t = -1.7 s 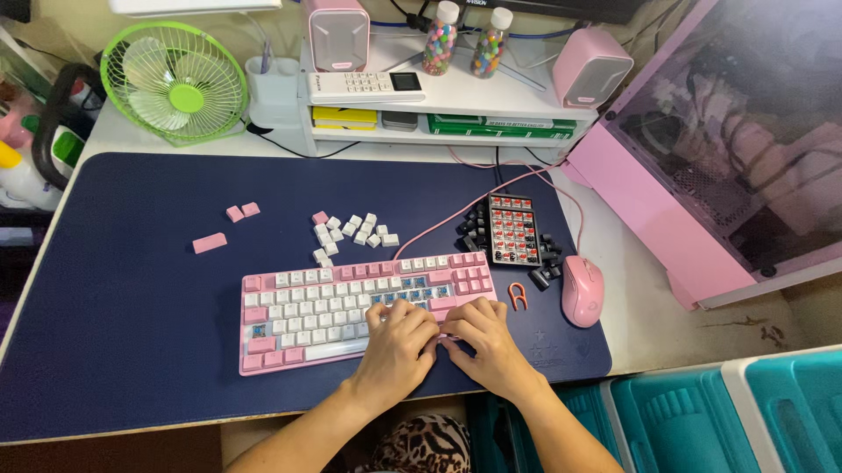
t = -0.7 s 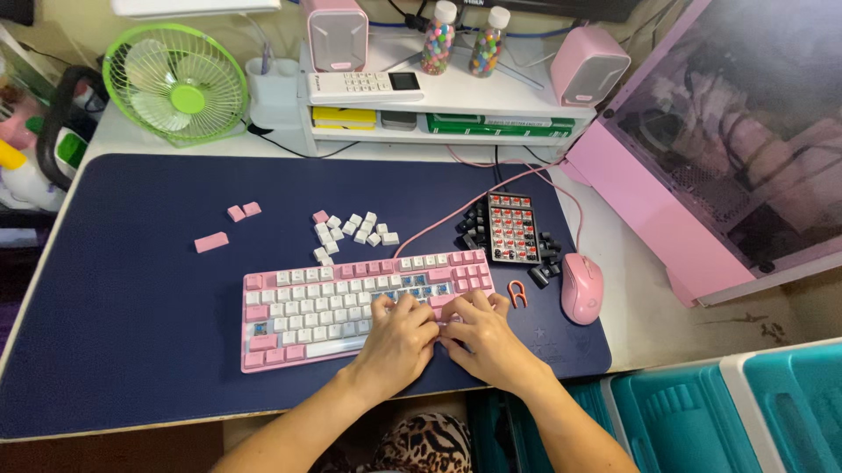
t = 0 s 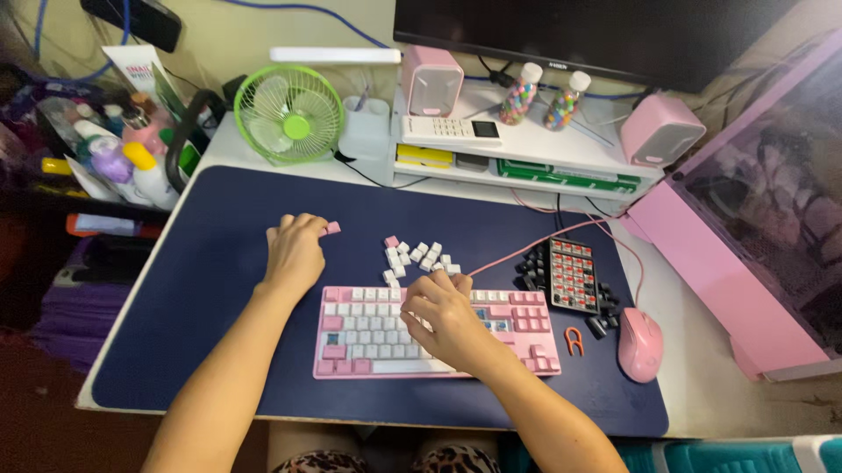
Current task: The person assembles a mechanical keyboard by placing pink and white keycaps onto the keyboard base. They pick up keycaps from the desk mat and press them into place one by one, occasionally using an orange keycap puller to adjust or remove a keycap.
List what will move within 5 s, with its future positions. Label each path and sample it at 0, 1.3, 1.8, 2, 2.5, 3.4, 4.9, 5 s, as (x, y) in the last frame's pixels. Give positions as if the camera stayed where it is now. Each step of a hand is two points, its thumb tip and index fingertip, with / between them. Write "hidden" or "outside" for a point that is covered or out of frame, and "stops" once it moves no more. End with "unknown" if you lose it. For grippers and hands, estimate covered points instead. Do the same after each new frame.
small pink keycap: hidden (448, 321) (469, 369) (466, 371) (459, 370) hidden (459, 364) (459, 364)
left hand: (314, 244)/(327, 226) (441, 331)/(443, 315) (463, 382)/(464, 365) (460, 381)/(460, 364) (459, 375)/(456, 367) (458, 377)/(457, 372) (335, 235)/(329, 228) (343, 234)/(341, 230)
right hand: (405, 322)/(408, 320) (460, 342)/(461, 316) (473, 381)/(473, 366) (470, 382)/(470, 368) (464, 378)/(468, 371) (467, 383)/(469, 379) (414, 296)/(411, 284) (421, 297)/(418, 284)

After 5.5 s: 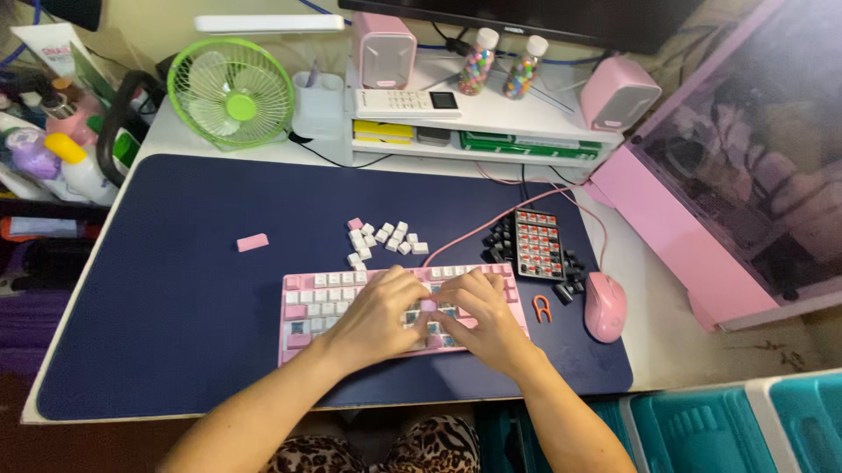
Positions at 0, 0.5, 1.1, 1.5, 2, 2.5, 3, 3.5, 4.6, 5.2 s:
small pink keycap: (428, 306) (458, 342) (454, 342) hidden hidden hidden hidden (450, 340) stops
left hand: (427, 320)/(427, 302) (447, 350)/(450, 337) (447, 349)/(447, 338) (446, 348)/(445, 342) (445, 349)/(444, 343) (445, 351)/(442, 343) (444, 353)/(438, 347) (442, 358)/(439, 342) (441, 357)/(441, 337) (447, 352)/(443, 339)
right hand: (436, 323)/(433, 300) (461, 353)/(460, 342) (456, 351)/(456, 342) (457, 351)/(455, 344) (456, 349)/(456, 346) (455, 353)/(455, 347) (455, 355)/(457, 351) (455, 357)/(451, 339) (459, 358)/(458, 328) (539, 319)/(544, 302)

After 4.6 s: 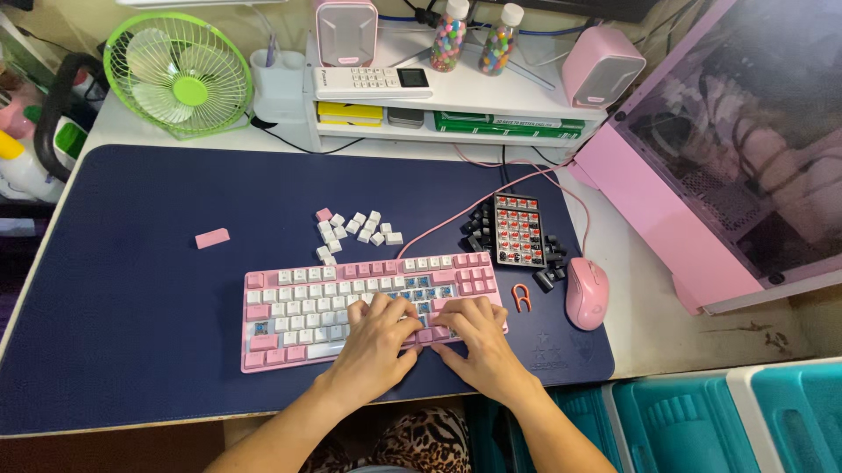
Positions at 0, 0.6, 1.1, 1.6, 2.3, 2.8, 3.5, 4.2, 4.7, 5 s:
orange keycap puller: (521, 296) (521, 296) (517, 289) (443, 337) (426, 336) (427, 329) (420, 334) (432, 326) (432, 331) (428, 333)
left hand: (418, 353)/(418, 332) (424, 348)/(420, 334) (426, 348)/(427, 322) (421, 351)/(427, 311) (426, 350)/(423, 345) (424, 358)/(415, 336) stops
right hand: (436, 353)/(434, 323) (521, 309)/(526, 292) (510, 299)/(512, 287) (452, 326)/(438, 313) (436, 334)/(428, 324) (438, 336)/(435, 328) (422, 342)/(426, 335) (432, 331)/(453, 339) (428, 333)/(444, 346) (425, 338)/(441, 350)

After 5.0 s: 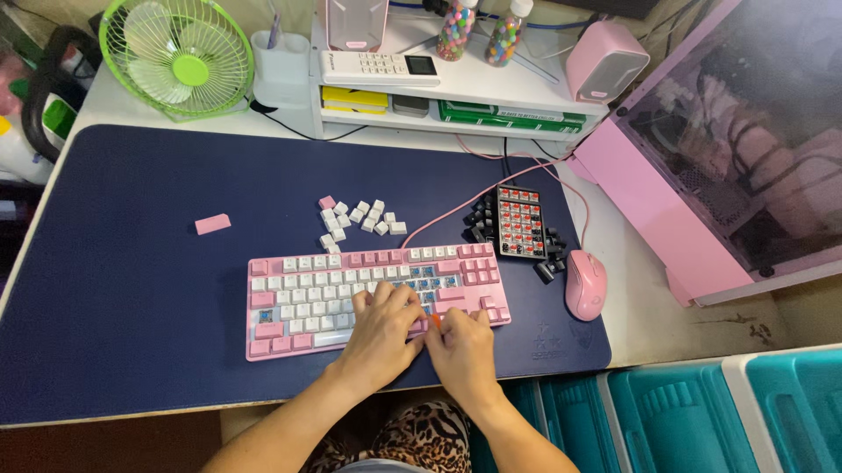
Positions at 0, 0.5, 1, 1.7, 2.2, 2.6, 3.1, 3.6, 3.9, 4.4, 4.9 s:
small pink keycap: hidden hidden (442, 305) (441, 301) (428, 295) (429, 292) (434, 312) (433, 319) stops
orange keycap puller: (435, 321) (437, 317) (449, 301) (450, 296) (523, 274) (519, 282) (512, 293) stops
left hand: (426, 336)/(420, 320) (428, 335)/(422, 322) (428, 336)/(429, 318) (439, 304)/(438, 294) (427, 302)/(434, 289) (432, 307)/(435, 291) (429, 313)/(430, 307) (422, 327)/(432, 310) (423, 338)/(426, 322) (425, 333)/(423, 326) (423, 335)/(422, 333)
right hand: (430, 326)/(447, 338) (431, 324)/(443, 328) (443, 309)/(446, 302) (450, 301)/(455, 308) (524, 275)/(534, 276) (518, 280)/(525, 277) (446, 327)/(437, 304) (441, 334)/(439, 314) (432, 339)/(435, 320) (438, 334)/(434, 321) (439, 332)/(433, 329)

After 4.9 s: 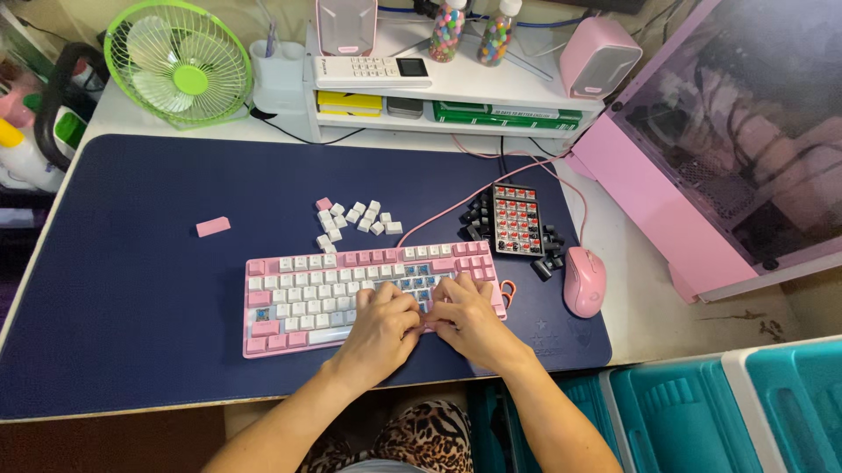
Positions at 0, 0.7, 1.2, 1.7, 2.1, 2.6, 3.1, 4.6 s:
small pink keycap: (324, 204) (324, 204) (326, 199) (358, 218) (390, 238) (457, 312) (467, 316) (461, 318)
left hand: (419, 332)/(418, 330) (377, 269)/(374, 266) (330, 201)/(325, 201) (321, 198)/(325, 198) (390, 249)/(389, 242) (449, 325)/(452, 314) stops
right hand: (435, 329)/(429, 326) (406, 292)/(406, 285) (373, 235)/(370, 231) (384, 239)/(385, 237) (430, 276)/(426, 251) (463, 328)/(459, 306) (464, 330)/(458, 309) (465, 329)/(461, 318)

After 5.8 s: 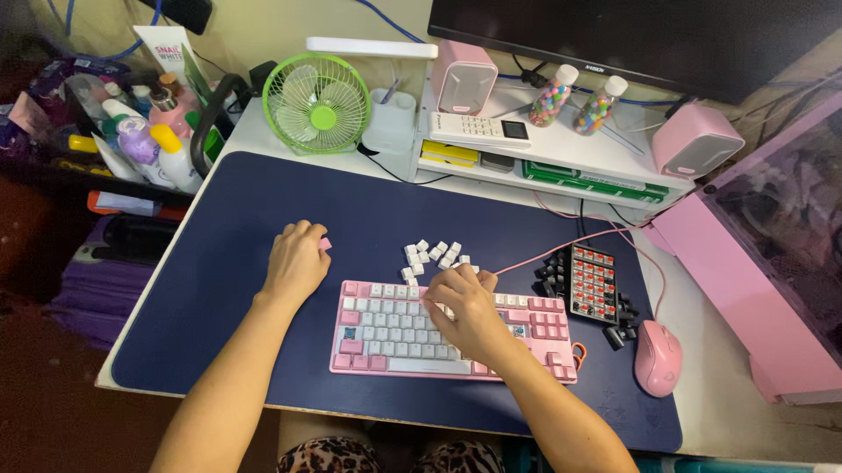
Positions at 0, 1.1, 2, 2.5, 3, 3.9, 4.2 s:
long pink keycap: (324, 244) (519, 317) (436, 334) (350, 329) stops
left hand: (320, 249)/(322, 232) (502, 327)/(514, 309) (423, 341)/(425, 332) (342, 336)/(343, 325) stops
right hand: (428, 307)/(430, 305) (520, 333)/(523, 311) (441, 346)/(443, 328) (366, 340)/(361, 328) (362, 340)/(360, 334) stops

